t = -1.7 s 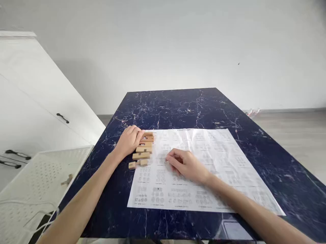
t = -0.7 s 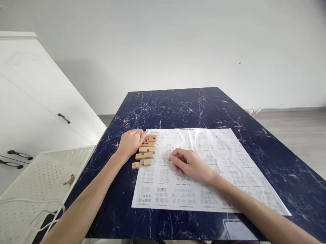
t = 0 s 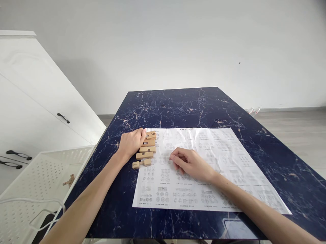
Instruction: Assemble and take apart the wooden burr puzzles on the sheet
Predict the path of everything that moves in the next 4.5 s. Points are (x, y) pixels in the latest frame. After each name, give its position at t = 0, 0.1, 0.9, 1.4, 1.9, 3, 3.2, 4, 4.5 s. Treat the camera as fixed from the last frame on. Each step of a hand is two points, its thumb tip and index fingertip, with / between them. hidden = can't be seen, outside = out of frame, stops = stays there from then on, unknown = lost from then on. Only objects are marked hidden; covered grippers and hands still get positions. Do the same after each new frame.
flat notched wooden piece marked 3: (148, 134) (148, 134) (144, 128) (176, 156) (179, 152) (177, 145) (180, 148) (179, 151) (174, 146)
flat slotted wooden piece marked 2: (148, 143) (148, 143) (144, 138) (172, 170) (175, 172) (172, 180) (174, 182) (191, 139) (183, 133)
flat notched wooden piece marked 1: (149, 138) (149, 138) (146, 131) (179, 161) (184, 156) (181, 148) (185, 151) (183, 156) (179, 157)
left hand: (144, 131)/(141, 139) (144, 131)/(141, 139) (136, 125)/(137, 139) (169, 148)/(164, 163) (176, 153)/(170, 165) (175, 144)/(170, 154) (178, 148)/(174, 157) (180, 155)/(176, 156) (173, 149)/(172, 150)
right hand: (171, 156)/(174, 164) (171, 156)/(173, 164) (171, 157)/(174, 164) (170, 164)/(171, 168) (172, 164)/(180, 167) (172, 179)/(173, 174) (175, 181)/(174, 177) (193, 134)/(185, 138) (186, 137)/(181, 133)

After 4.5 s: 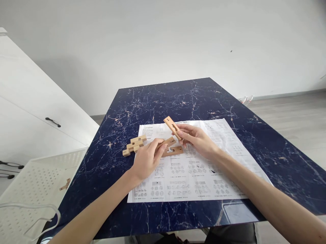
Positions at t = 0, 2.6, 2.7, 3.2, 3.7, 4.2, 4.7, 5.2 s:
flat notched wooden piece marked 3: (167, 142) (159, 137) (159, 137) (160, 138) (164, 139) stops
flat slotted wooden piece marked 2: (174, 128) (172, 139) (172, 139) (173, 138) (179, 133) (176, 129) (173, 129) (171, 130)
left hand: (165, 146)/(165, 147) (157, 139)/(161, 131) (156, 138)/(161, 131) (157, 139)/(160, 131) (164, 143)/(164, 132) (166, 144)/(164, 135) stops
right hand: (177, 132)/(172, 128) (173, 143)/(172, 140) (173, 144)/(171, 141) (176, 139)/(178, 137) (179, 135)/(179, 136) (180, 133)/(178, 133) (177, 135)/(174, 131) (178, 137)/(173, 133)

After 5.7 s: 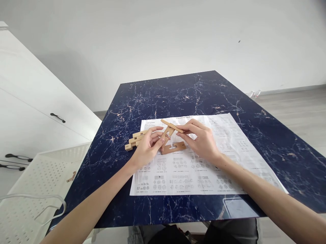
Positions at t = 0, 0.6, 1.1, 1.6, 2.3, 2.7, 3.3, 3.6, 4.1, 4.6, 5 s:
flat slotted wooden piece marked 2: (173, 126) (177, 120) (175, 122) (175, 122) (175, 122) (175, 122) (174, 121) (177, 128) (179, 131) (178, 130) (175, 129)
left hand: (167, 138)/(164, 130) (168, 137)/(173, 138) (168, 137)/(169, 145) (167, 137)/(168, 145) (167, 136)/(168, 144) (166, 137)/(170, 143) (163, 133)/(166, 138) (161, 133)/(162, 141) (161, 136)/(165, 141) stops
right hand: (179, 132)/(175, 129) (186, 127)/(186, 127) (184, 130)/(183, 132) (183, 129)/(183, 131) (182, 130)/(183, 132) (183, 130)/(183, 132) (180, 127)/(180, 124) (178, 133)/(176, 137) (183, 139)/(182, 150) (183, 137)/(188, 150) (179, 137)/(182, 151)

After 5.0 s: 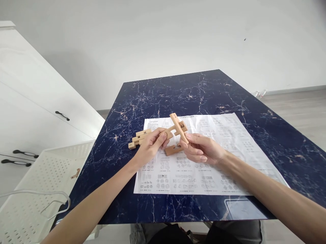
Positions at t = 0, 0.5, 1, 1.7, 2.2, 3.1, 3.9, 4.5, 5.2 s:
flat slotted wooden piece marked 2: (179, 128) (179, 128) (178, 128) (172, 132) (171, 133) stops
right hand: (184, 136)/(186, 150) (183, 133)/(185, 147) (183, 134)/(185, 150) (177, 137)/(178, 152) (176, 138)/(177, 154) (176, 141)/(178, 156) stops

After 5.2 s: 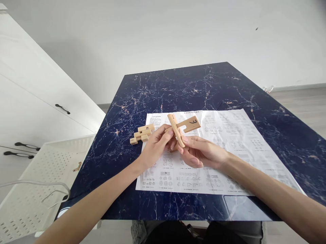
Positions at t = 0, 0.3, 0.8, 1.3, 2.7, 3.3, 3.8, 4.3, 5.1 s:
flat notched wooden piece marked 3: (182, 126) (183, 126) (182, 126) (182, 126) (181, 126) (168, 119) (167, 119) (167, 117) (168, 116)
flat slotted wooden piece marked 2: (176, 131) (176, 131) (176, 131) (175, 131) (175, 131) (167, 124) (165, 123) (165, 121) (165, 120)
flat notched wooden piece marked 1: (175, 148) (175, 148) (175, 148) (175, 148) (175, 148) (175, 148) (180, 144) (194, 120) (190, 120)
left hand: (174, 129)/(177, 138) (173, 129)/(175, 138) (172, 129)/(174, 139) (172, 129)/(175, 138) (174, 129)/(175, 141) (163, 122)/(166, 135) (162, 122)/(163, 135) (165, 123)/(164, 133) (169, 124)/(171, 131)
right hand: (181, 138)/(182, 154) (180, 138)/(181, 154) (180, 138)/(180, 154) (180, 138)/(181, 154) (180, 138)/(181, 154) (180, 140)/(184, 140) (175, 146)/(182, 146) (193, 116)/(198, 126) (193, 119)/(188, 126)

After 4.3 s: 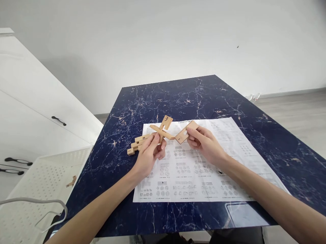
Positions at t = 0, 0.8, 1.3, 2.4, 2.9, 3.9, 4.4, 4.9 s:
flat notched wooden piece marked 3: (163, 128) (164, 127) (166, 127) (166, 128) (170, 131) (172, 133) (170, 139) (173, 141)
flat slotted wooden piece marked 2: (161, 132) (161, 131) (160, 131) (160, 133) (174, 142) (174, 145) (167, 151) (169, 152)
flat notched wooden piece marked 1: (186, 132) (180, 134) (178, 135) (176, 136) (172, 140) (170, 141) (167, 146) (166, 145)
left hand: (161, 134)/(161, 144) (165, 135)/(167, 141) (168, 138)/(169, 143) (168, 140)/(171, 143) (170, 144)/(172, 154) (170, 144)/(165, 157) (155, 142)/(166, 151) (164, 144)/(162, 159)
right hand: (186, 128)/(191, 136) (185, 131)/(182, 137) (183, 132)/(186, 142) (182, 133)/(182, 146) (180, 135)/(178, 151) (179, 142)/(185, 160) (172, 154)/(180, 166) (173, 153)/(181, 165)

